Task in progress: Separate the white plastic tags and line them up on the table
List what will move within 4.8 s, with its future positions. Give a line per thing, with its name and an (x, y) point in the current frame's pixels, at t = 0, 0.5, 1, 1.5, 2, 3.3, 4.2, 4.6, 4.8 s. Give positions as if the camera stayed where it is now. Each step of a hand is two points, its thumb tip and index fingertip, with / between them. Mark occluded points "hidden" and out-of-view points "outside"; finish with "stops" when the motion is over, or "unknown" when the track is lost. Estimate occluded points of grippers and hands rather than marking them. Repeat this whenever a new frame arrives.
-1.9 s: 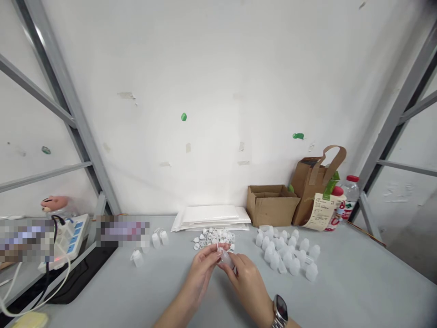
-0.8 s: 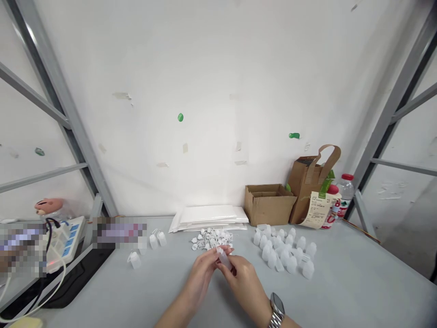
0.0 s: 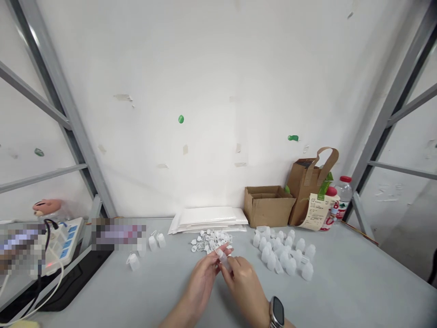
left hand: (218, 256)/(227, 246) (215, 254)/(225, 249) (215, 255)/(225, 248) (217, 249)/(223, 245) (215, 253)/(224, 243) (213, 255)/(223, 242) (213, 253)/(213, 254) (208, 244)/(209, 244) (209, 245)/(210, 245)
right hand: (223, 263)/(224, 270) (217, 265)/(224, 283) (212, 269)/(222, 288) (215, 266)/(214, 276) (221, 268)/(218, 267) (215, 275)/(215, 275) (223, 259)/(224, 254) (223, 264)/(224, 264) (222, 266)/(222, 267)

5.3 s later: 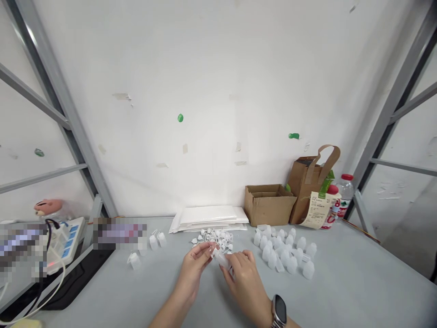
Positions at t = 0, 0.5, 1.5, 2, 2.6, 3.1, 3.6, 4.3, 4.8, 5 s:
small translucent plastic bottle: (221, 259) (219, 256) (219, 257) (222, 262) (220, 258) (222, 258) (220, 255) (222, 257) (225, 251) (228, 249)
left hand: (214, 247)/(213, 244) (213, 247)/(213, 242) (214, 247)/(212, 244) (215, 249)/(215, 246) (215, 249)/(215, 244) (214, 247)/(213, 244) (214, 248)/(213, 245) (215, 248)/(214, 244) (218, 255)/(217, 259) (217, 252)/(215, 258)
right hand: (226, 265)/(222, 264) (219, 260)/(217, 273) (217, 261)/(224, 263) (223, 257)/(222, 270) (221, 258)/(219, 270) (220, 258)/(221, 265) (222, 256)/(222, 265) (227, 247)/(224, 270) (230, 243)/(232, 263) (232, 241)/(231, 259)

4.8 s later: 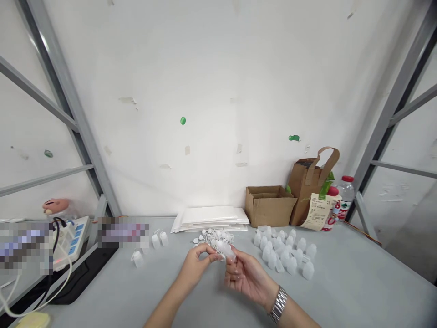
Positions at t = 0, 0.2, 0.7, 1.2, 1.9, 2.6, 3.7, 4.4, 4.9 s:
small translucent plastic bottle: (226, 251) (229, 248) (221, 255) (219, 255) (217, 257) (217, 253) (158, 247) stops
white plastic cap with tether ring: (220, 255) (221, 255) (213, 250) (211, 252) (210, 252) (209, 245) (158, 243) stops
left hand: (219, 254)/(218, 259) (218, 252)/(216, 258) (204, 238)/(206, 232) (206, 239)/(209, 237) (209, 241)/(210, 241) (213, 243)/(212, 239) (164, 244)/(160, 241) (185, 241)/(179, 233) (219, 256)/(220, 250)
right hand: (231, 243)/(232, 262) (233, 241)/(231, 258) (227, 249)/(227, 268) (226, 252)/(226, 271) (224, 257)/(226, 274) (225, 255)/(219, 266) (224, 255)/(219, 255) (234, 245)/(232, 246) (259, 236)/(254, 233)

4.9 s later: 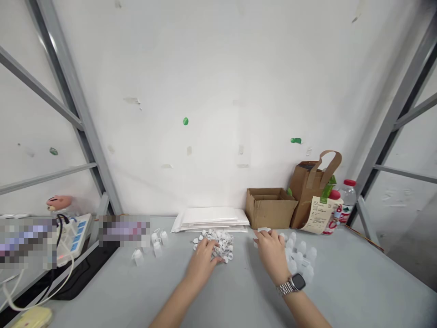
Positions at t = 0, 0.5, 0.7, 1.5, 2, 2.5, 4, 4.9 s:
small translucent plastic bottle: (257, 240) (238, 256) (233, 258) (231, 253) (228, 258) (225, 261) (220, 262) (225, 258)
white plastic cap with tether ring: hidden (209, 252) (208, 250) (207, 245) (210, 247) (213, 250) (214, 255) (218, 253)
left hand: (218, 257)/(220, 251) (211, 255)/(213, 250) (210, 252)/(211, 248) (209, 237)/(207, 241) (213, 242)/(210, 241) (214, 243)/(210, 241) (217, 246)/(216, 245) (222, 246)/(225, 248)
right hand: (259, 238)/(254, 235) (242, 246)/(238, 249) (234, 257)/(229, 258) (230, 257)/(227, 245) (229, 263)/(224, 256) (235, 262)/(225, 258) (218, 269)/(214, 265) (220, 261)/(216, 258)

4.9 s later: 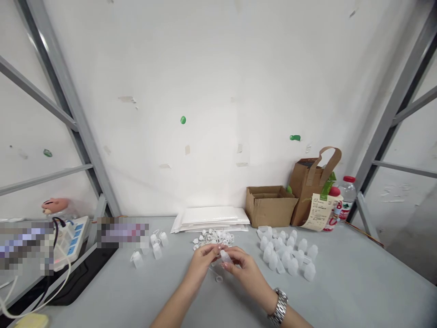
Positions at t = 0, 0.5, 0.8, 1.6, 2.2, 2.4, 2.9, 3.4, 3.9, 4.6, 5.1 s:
right hand: (221, 261)/(217, 257) (219, 266)/(224, 277) (218, 260)/(223, 271) (224, 260)/(224, 261) (230, 257)/(229, 258) (232, 257)/(229, 259) (231, 258)/(227, 258) (227, 261)/(224, 257) (229, 259)/(227, 257) (225, 260)/(227, 261) (227, 261)/(228, 265)

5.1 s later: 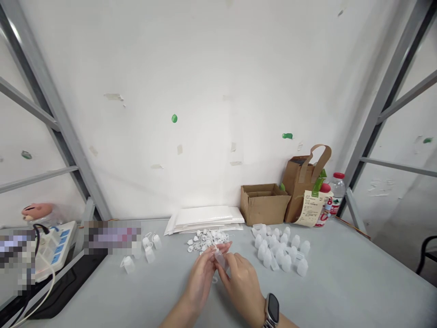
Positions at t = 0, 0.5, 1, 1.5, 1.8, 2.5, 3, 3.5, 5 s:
small translucent plastic bottle: (221, 260) (222, 259) (222, 260) (221, 258) (219, 259) (216, 259) (219, 259) (217, 256) (226, 247)
white plastic cap with tether ring: (216, 251) (217, 249) (217, 250) (216, 247) (215, 249) (214, 250) (216, 243) (215, 242) (206, 249)
left hand: (216, 250)/(225, 246) (216, 250)/(225, 241) (216, 251)/(225, 241) (213, 250)/(224, 241) (213, 251)/(222, 240) (213, 252)/(218, 242) (212, 250)/(221, 239) (215, 245)/(221, 238) (202, 245)/(204, 236)
right hand: (221, 261)/(223, 265) (223, 259)/(223, 264) (224, 259)/(223, 266) (219, 262)/(220, 263) (217, 265)/(218, 264) (211, 265)/(220, 269) (222, 257)/(216, 268) (219, 256)/(217, 262) (227, 247)/(221, 256)

